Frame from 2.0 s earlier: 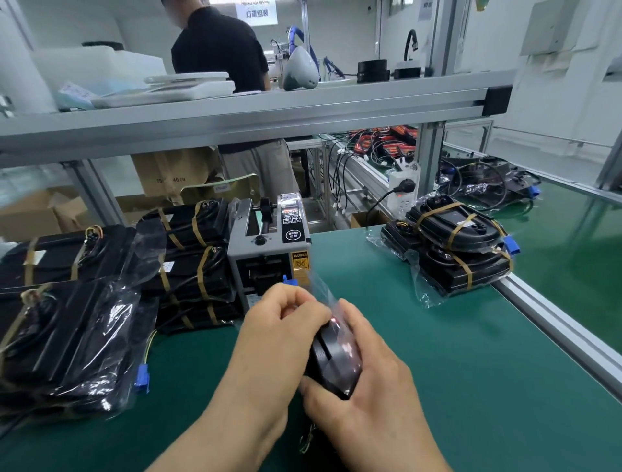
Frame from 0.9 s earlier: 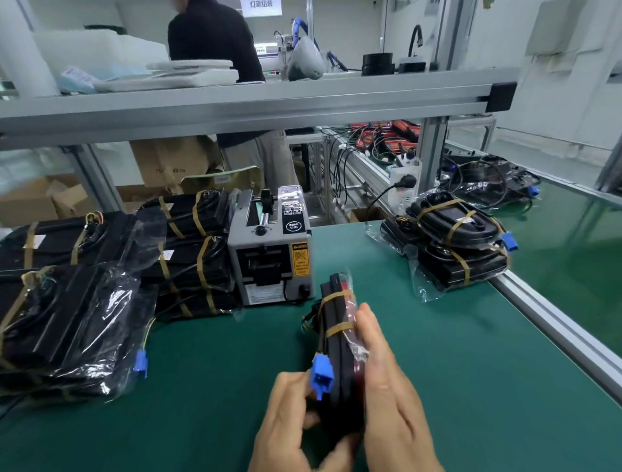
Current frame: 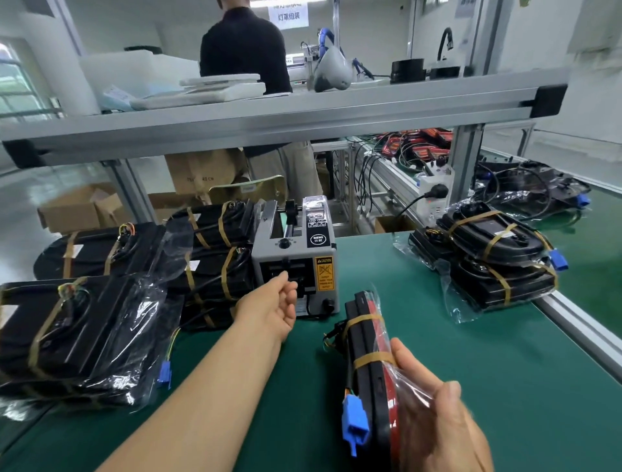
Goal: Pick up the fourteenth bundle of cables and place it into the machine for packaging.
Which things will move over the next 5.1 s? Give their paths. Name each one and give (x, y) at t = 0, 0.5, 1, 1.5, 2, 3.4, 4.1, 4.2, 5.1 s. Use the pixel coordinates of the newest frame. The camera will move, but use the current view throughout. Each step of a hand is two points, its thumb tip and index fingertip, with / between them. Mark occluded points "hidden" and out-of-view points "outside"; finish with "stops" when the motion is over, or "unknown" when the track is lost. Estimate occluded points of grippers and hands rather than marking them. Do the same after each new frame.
left hand: (289, 273)/(296, 283) (331, 288)/(326, 299) (383, 375)/(370, 380) (380, 372)/(369, 386) (379, 366)/(363, 378) (394, 383)/(372, 378) (289, 274)/(288, 275) (290, 277)/(286, 276) (369, 295)/(361, 296)
right hand: (452, 378)/(392, 352) (444, 386)/(386, 362) (439, 376)/(393, 346) (434, 378)/(389, 345) (436, 380)/(391, 346) (343, 313)/(354, 306) (343, 313)/(347, 318) (347, 315)/(346, 317) (350, 319)/(347, 311)

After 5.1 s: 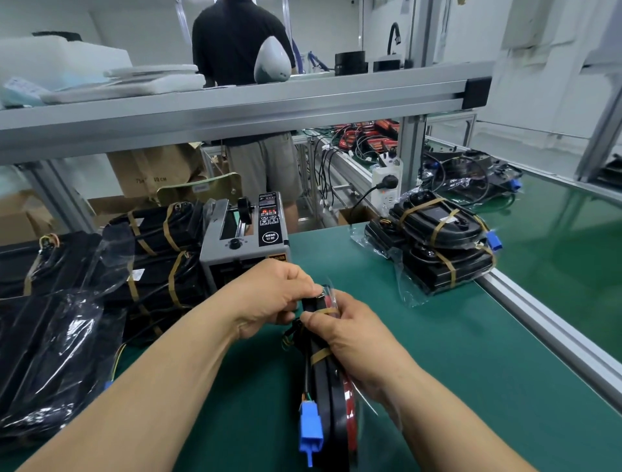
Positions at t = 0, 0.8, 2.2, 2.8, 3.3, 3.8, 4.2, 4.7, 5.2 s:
black lamp unit with cable, tan bands and clear wrap: (328, 375) (327, 373) (306, 360) (308, 352) (306, 354) (305, 356) (303, 357) (300, 362) (298, 363)
left hand: (322, 290)/(313, 292) (320, 291)/(311, 291) (306, 292)/(300, 280) (337, 395)/(321, 409) unknown
right hand: (303, 316)/(301, 308) (301, 314)/(304, 309) (274, 326)/(295, 246) (352, 335)/(326, 277) unknown

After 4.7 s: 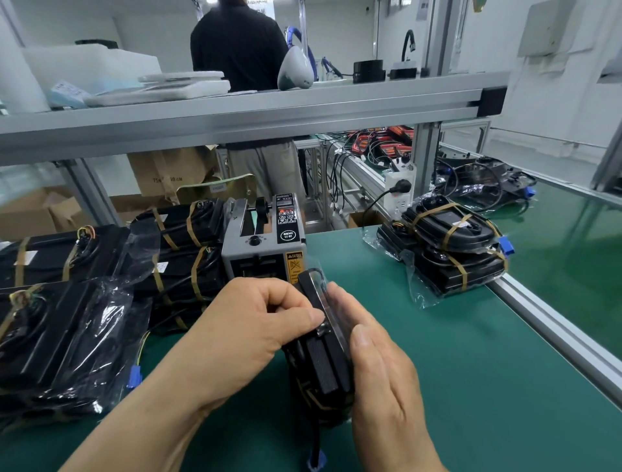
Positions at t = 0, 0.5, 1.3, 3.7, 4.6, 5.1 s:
black lamp unit with cable, tan bands and clear wrap: (321, 347) (320, 348) (324, 350) hidden hidden (324, 379)
left hand: (333, 313)/(318, 326) (327, 316)/(317, 326) (330, 336)/(309, 313) unknown

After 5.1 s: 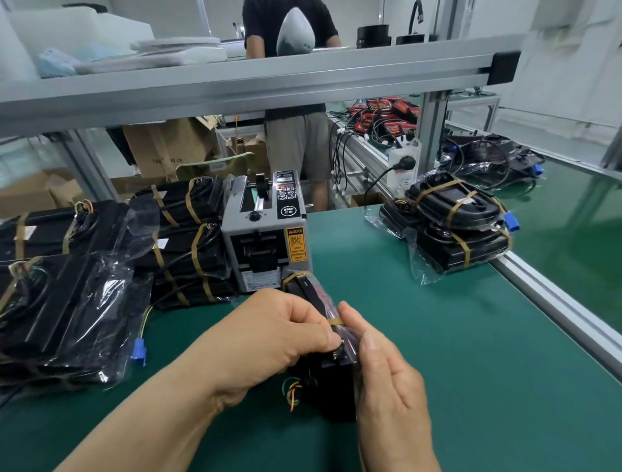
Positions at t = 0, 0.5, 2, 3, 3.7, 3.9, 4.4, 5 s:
left hand: (343, 340)/(337, 349) (336, 340)/(330, 355) (350, 353)/(321, 335) (257, 245)/(263, 250) (306, 269)/(299, 273) (314, 274)/(304, 275) stops
right hand: (359, 341)/(337, 305) (352, 339)/(333, 306) (349, 333)/(333, 299) (317, 261)/(326, 277) (319, 261)/(331, 283) stops

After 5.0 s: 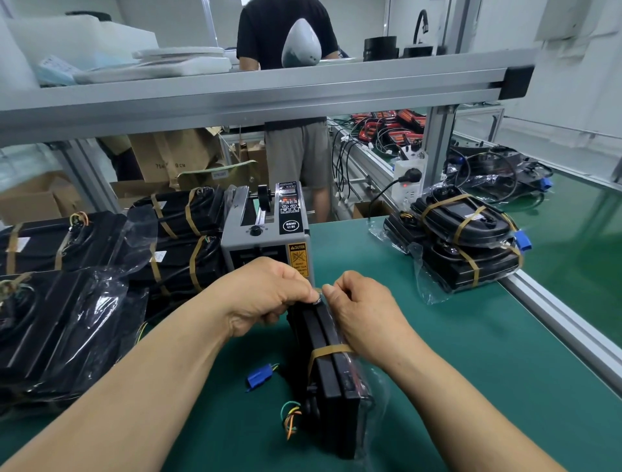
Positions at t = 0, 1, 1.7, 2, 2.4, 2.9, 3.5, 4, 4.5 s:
black lamp unit with cable, tan bands and clear wrap: (328, 370) (327, 369) (336, 367) (350, 369) (360, 375) (306, 434) (270, 356) (148, 362) outside
left hand: (316, 298)/(311, 300) (316, 294)/(303, 293) (323, 302)/(315, 286) (334, 315)/(331, 287) (292, 320)/(277, 283) (273, 445)/(288, 373) (229, 407)/(253, 349) (92, 375)/(89, 293) outside
right hand: (324, 280)/(335, 303) (321, 283)/(330, 304) (322, 282)/(336, 294) (321, 285)/(337, 287) (340, 299)/(346, 300) (350, 317)/(327, 351) (298, 385)/(293, 330) (201, 355)/(187, 287) (24, 208)/(43, 167)

